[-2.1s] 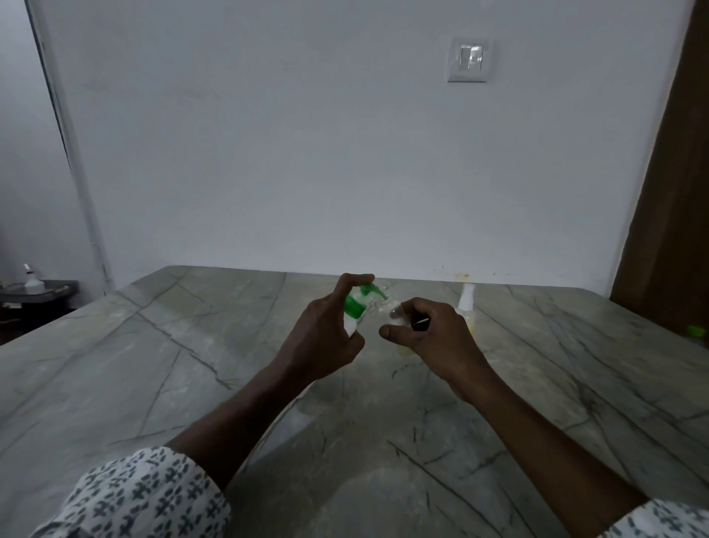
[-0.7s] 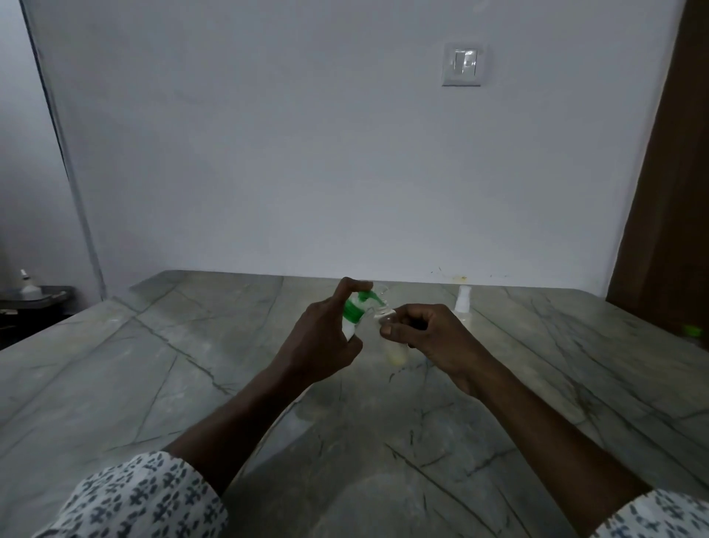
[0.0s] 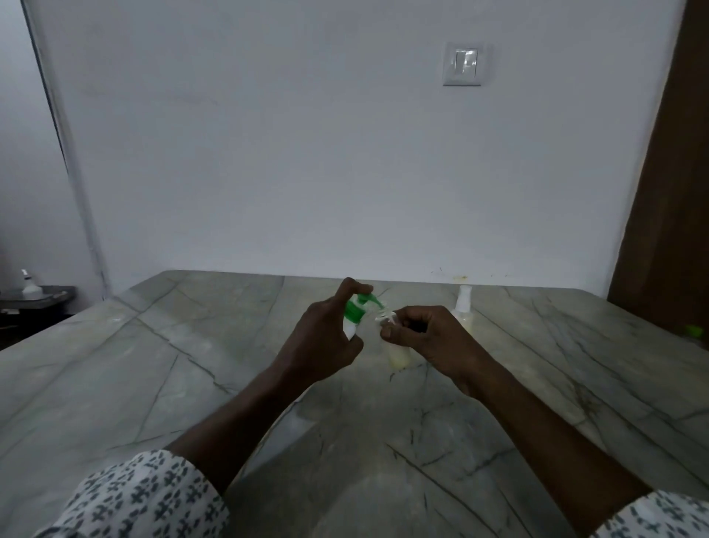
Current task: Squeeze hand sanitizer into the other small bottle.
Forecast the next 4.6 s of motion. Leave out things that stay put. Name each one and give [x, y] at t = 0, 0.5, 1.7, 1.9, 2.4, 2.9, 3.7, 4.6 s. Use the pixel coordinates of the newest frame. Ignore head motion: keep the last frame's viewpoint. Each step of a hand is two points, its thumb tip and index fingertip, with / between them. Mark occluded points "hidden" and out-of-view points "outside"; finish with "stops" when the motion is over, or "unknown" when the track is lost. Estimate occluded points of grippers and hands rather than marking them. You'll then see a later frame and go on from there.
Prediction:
left hand: [362, 338]/[368, 290] [361, 337]/[371, 288] [358, 340]/[373, 287] [355, 339]/[363, 293] [347, 336]/[357, 286] [349, 338]/[360, 286] [352, 338]/[360, 292] [354, 340]/[364, 293]

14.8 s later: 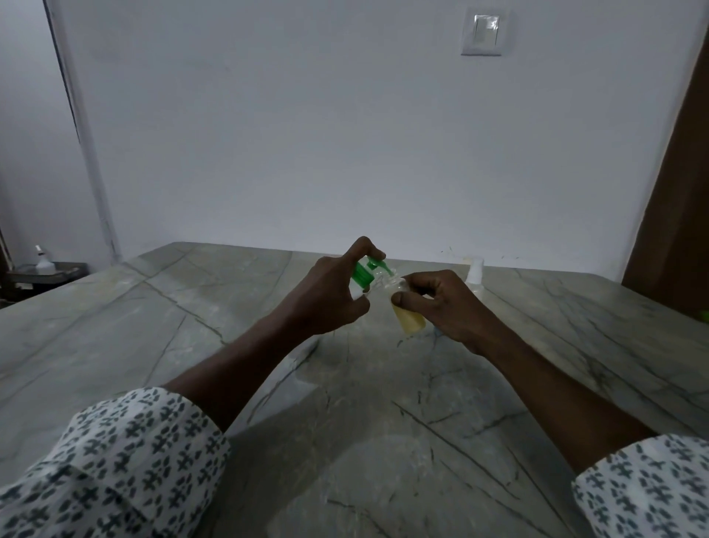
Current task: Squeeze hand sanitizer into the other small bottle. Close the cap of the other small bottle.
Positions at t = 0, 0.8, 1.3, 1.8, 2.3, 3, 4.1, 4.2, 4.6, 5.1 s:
white sanitizer bottle with green pump: [353, 288] [355, 288] [355, 288] [355, 289] [353, 284] [311, 289] stops
small clear bottle: [405, 307] [403, 308] [402, 303] [397, 301] [393, 295] [399, 298] [396, 320] stops
blue spray cap with tube: [442, 327] [442, 327] [442, 327] [442, 327] [442, 327] [442, 327] [442, 327] [442, 327] [445, 326] [447, 229]
left hand: [370, 296]/[380, 255] [370, 295]/[380, 253] [370, 296]/[383, 246] [370, 296]/[379, 247] [372, 290]/[373, 230] [350, 269]/[294, 212] [409, 338]/[376, 289] [412, 339]/[380, 288] [406, 339]/[385, 290] [404, 337]/[379, 290]
right hand: [393, 289]/[388, 287] [396, 285]/[385, 291] [397, 288]/[388, 283] [395, 287]/[383, 280] [394, 278]/[382, 273] [398, 294]/[393, 285] [487, 276]/[479, 263] [487, 301]/[477, 291] [439, 316]/[445, 320] [441, 241]/[443, 225]

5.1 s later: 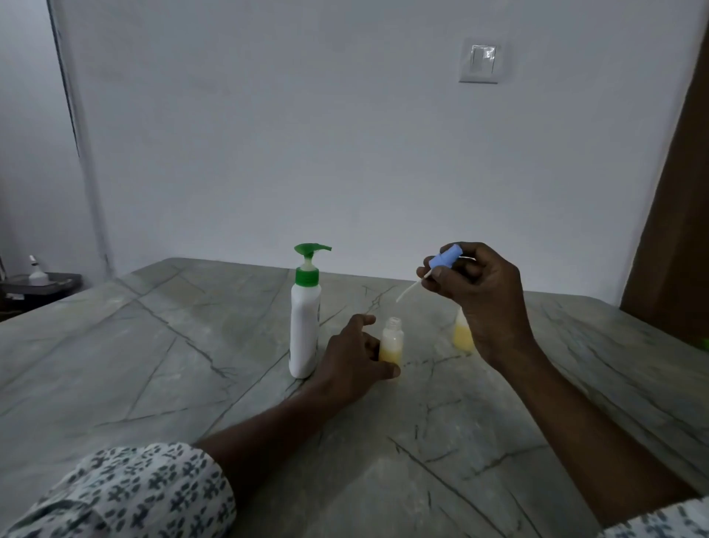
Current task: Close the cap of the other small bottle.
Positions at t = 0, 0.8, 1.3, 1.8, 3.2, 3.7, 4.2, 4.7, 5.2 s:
blue spray cap with tube: [444, 258] [398, 306] [394, 312] [393, 314] [391, 313] [389, 312] [386, 315] [384, 309] [385, 318]
right hand: [438, 271]/[440, 255] [395, 311]/[392, 300] [383, 321]/[391, 321] [397, 320]/[386, 303] [389, 319]/[386, 318] [385, 318]/[383, 310] [387, 321]/[379, 317] [389, 323]/[373, 319] [359, 317]/[402, 321]

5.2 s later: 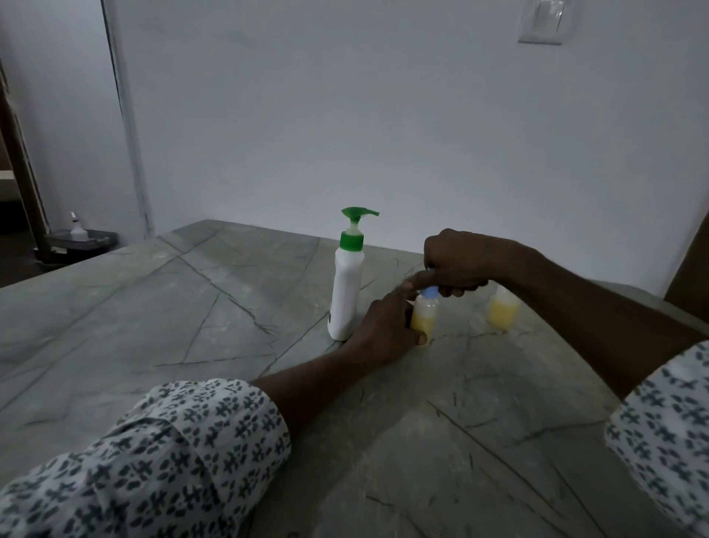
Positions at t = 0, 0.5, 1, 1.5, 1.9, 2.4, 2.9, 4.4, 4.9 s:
small clear bottle: [424, 318] [424, 320] [423, 320] [423, 321] [424, 319] [424, 320] [424, 319] [437, 298] [440, 298]
blue spray cap with tube: [430, 287] [431, 287] [431, 284] [431, 282] [431, 283] [432, 284] [433, 280] [443, 268] [447, 266]
left hand: [427, 335]/[418, 287] [428, 337]/[415, 293] [427, 336]/[416, 296] [429, 337]/[415, 296] [429, 337]/[415, 293] [429, 338]/[415, 294] [430, 334]/[416, 289] [411, 330]/[413, 288] [379, 279]/[310, 243]
right hand: [403, 286]/[446, 292] [404, 283]/[445, 289] [417, 295]/[445, 296] [415, 292]/[448, 301] [427, 286]/[421, 284] [425, 294]/[435, 298] [418, 285]/[446, 303] [422, 296]/[442, 297] [441, 293]/[467, 287]

